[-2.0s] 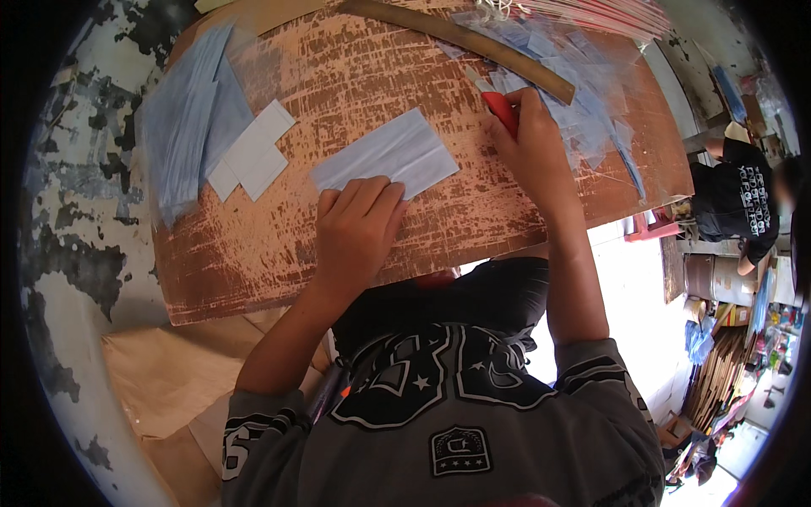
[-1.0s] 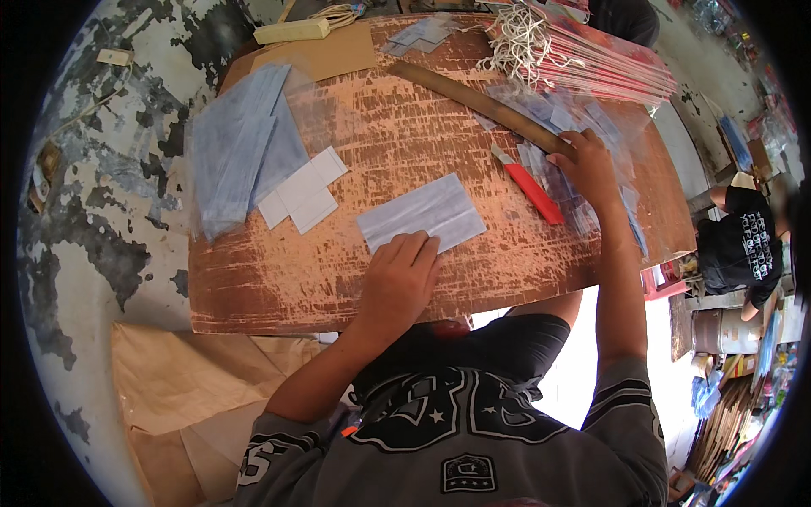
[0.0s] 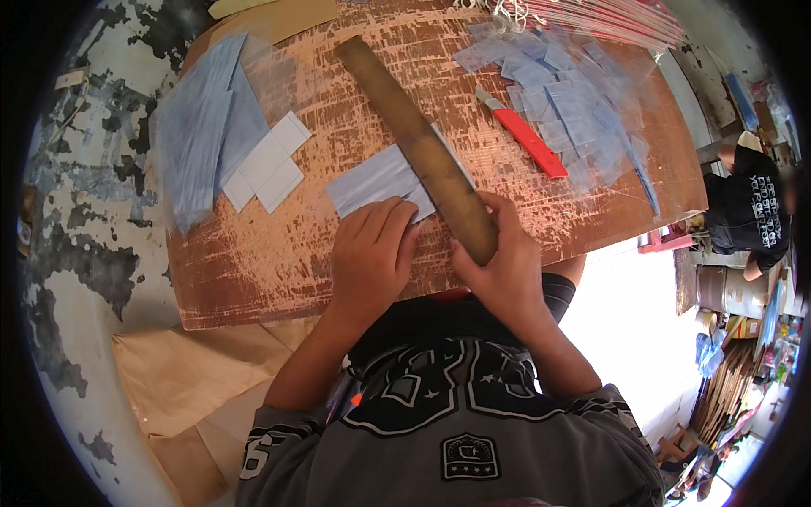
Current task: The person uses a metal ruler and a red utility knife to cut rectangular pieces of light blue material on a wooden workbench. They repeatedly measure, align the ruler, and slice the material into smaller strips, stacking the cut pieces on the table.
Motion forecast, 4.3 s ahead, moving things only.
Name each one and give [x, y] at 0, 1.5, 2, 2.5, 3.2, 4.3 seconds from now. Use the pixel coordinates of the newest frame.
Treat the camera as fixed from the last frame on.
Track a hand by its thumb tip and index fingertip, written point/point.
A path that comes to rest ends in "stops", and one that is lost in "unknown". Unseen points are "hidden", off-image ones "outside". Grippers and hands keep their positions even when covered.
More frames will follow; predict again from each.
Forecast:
brownish metal ruler: [414, 139] [397, 159] stops
right hand: [456, 242]/[485, 191] [435, 267]/[460, 216] [434, 266]/[458, 213] [434, 264]/[456, 219] [433, 263]/[450, 230] [434, 264]/[449, 231]

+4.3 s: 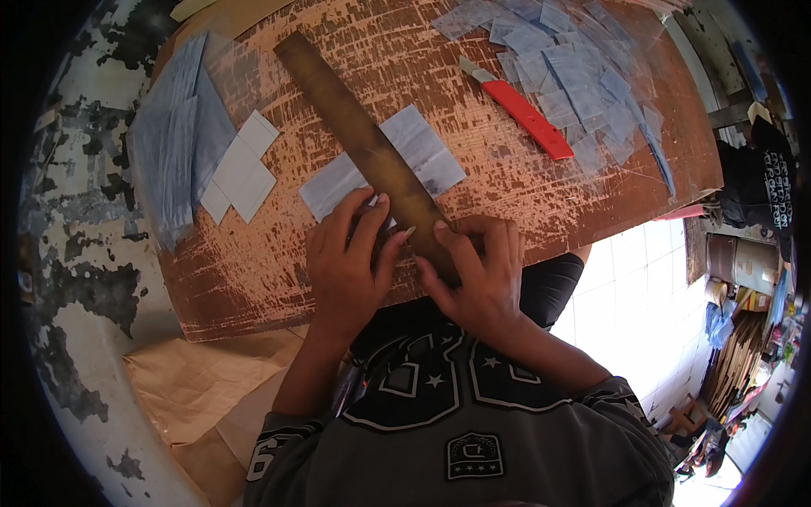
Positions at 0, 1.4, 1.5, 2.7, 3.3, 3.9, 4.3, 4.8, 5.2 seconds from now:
left hand: [400, 236]/[385, 200] [396, 232]/[382, 200] [397, 232]/[382, 200] [412, 237]/[384, 198] [423, 236]/[389, 199] [423, 232]/[389, 198] [420, 228]/[389, 193] [422, 221]/[390, 187] [419, 220]/[391, 186]
right hand: [426, 261]/[439, 225] [425, 261]/[438, 225] [425, 261]/[438, 225] [426, 260]/[438, 226] [434, 261]/[443, 225] [432, 258]/[442, 224] [429, 253]/[441, 222] [439, 241]/[441, 217] [441, 237]/[443, 217]

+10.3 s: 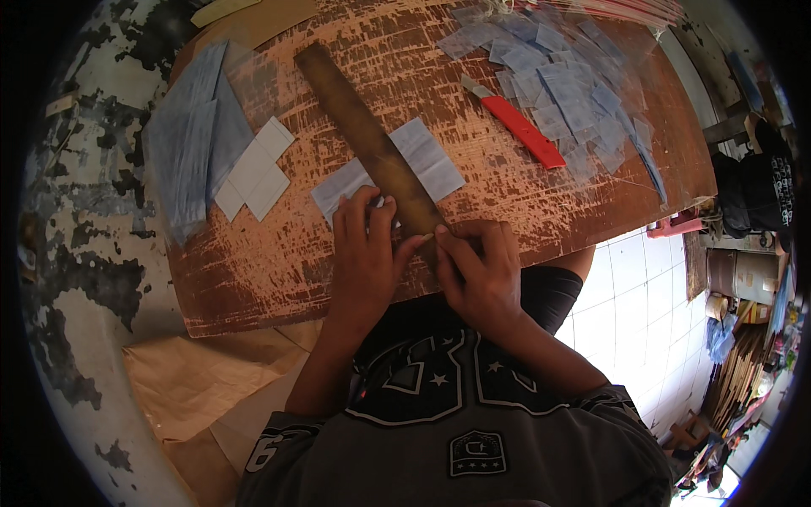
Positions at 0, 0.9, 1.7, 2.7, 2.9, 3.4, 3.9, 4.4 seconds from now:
right hand: [444, 256]/[441, 230] [443, 252]/[442, 234] [446, 252]/[444, 233] [447, 256]/[441, 233] [448, 257]/[441, 233] [437, 261]/[442, 233] [434, 267]/[445, 232] [430, 268]/[443, 230]

